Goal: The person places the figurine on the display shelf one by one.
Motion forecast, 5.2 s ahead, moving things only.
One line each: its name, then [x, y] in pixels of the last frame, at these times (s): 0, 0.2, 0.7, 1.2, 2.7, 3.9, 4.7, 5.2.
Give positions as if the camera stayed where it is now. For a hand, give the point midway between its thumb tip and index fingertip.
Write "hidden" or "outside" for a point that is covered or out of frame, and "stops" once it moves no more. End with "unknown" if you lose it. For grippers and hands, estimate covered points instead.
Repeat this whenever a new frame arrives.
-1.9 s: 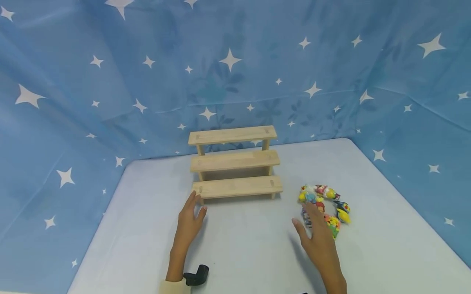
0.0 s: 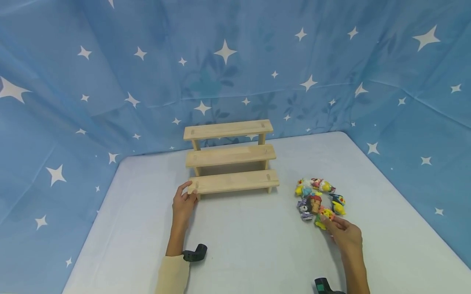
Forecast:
pink, yellow and green figurine: [325, 218] [325, 220] [324, 219] [327, 214] [238, 164] [217, 142] [203, 126] [203, 126]
right hand: [332, 218] [331, 218] [330, 218] [333, 214] [246, 163] [223, 142] [210, 127] [208, 127]

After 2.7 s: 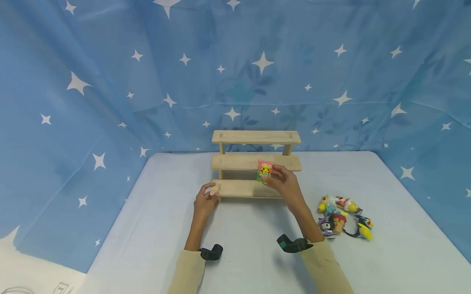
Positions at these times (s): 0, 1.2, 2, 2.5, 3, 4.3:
pink, yellow and green figurine: [265, 171] [246, 148] [234, 131] [233, 131] stops
right hand: [272, 171] [251, 148] [239, 132] [237, 132] stops

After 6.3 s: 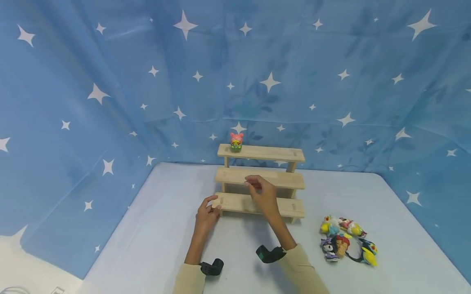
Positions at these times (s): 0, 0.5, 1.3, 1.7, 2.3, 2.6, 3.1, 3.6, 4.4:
purple and black Kuromi figurine: [328, 249] [328, 249] [328, 249] [328, 249] [330, 246] [330, 245] [329, 245] [329, 244] [331, 240]
right hand: [249, 182] [246, 209] [308, 244] [338, 255] [343, 258] [341, 256] [339, 255] [338, 253] [334, 244]

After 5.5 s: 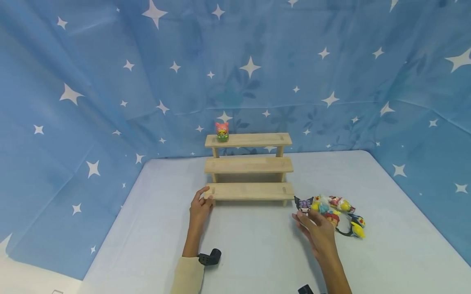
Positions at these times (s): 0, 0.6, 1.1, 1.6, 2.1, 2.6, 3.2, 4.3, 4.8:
purple and black Kuromi figurine: [304, 206] [304, 189] [300, 169] [292, 154] [280, 136] [273, 134] [267, 131] stops
right hand: [305, 210] [302, 194] [300, 173] [290, 157] [278, 138] [274, 137] [270, 134] stops

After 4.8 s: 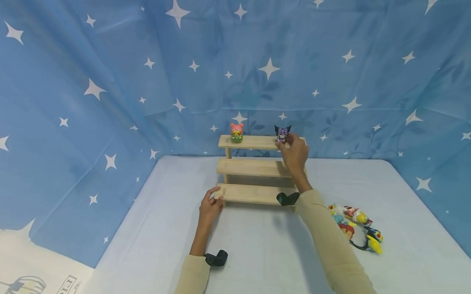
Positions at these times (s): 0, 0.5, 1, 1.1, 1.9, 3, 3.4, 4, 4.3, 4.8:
right hand: [285, 137] [285, 137] [285, 137] [285, 137] [285, 138] [295, 166] [286, 191] [327, 223] [365, 230] [395, 239]

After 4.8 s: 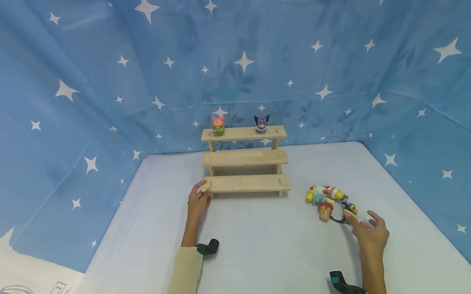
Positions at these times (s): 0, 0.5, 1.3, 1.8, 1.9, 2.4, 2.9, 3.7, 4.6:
yellow Pikachu figurine with dark blue hat: [350, 212] [350, 212] [350, 212] [349, 213] [349, 212] [353, 207] [351, 205] [335, 195] [315, 187]
right hand: [366, 212] [359, 210] [356, 210] [354, 211] [354, 210] [358, 205] [355, 203] [342, 195] [318, 189]

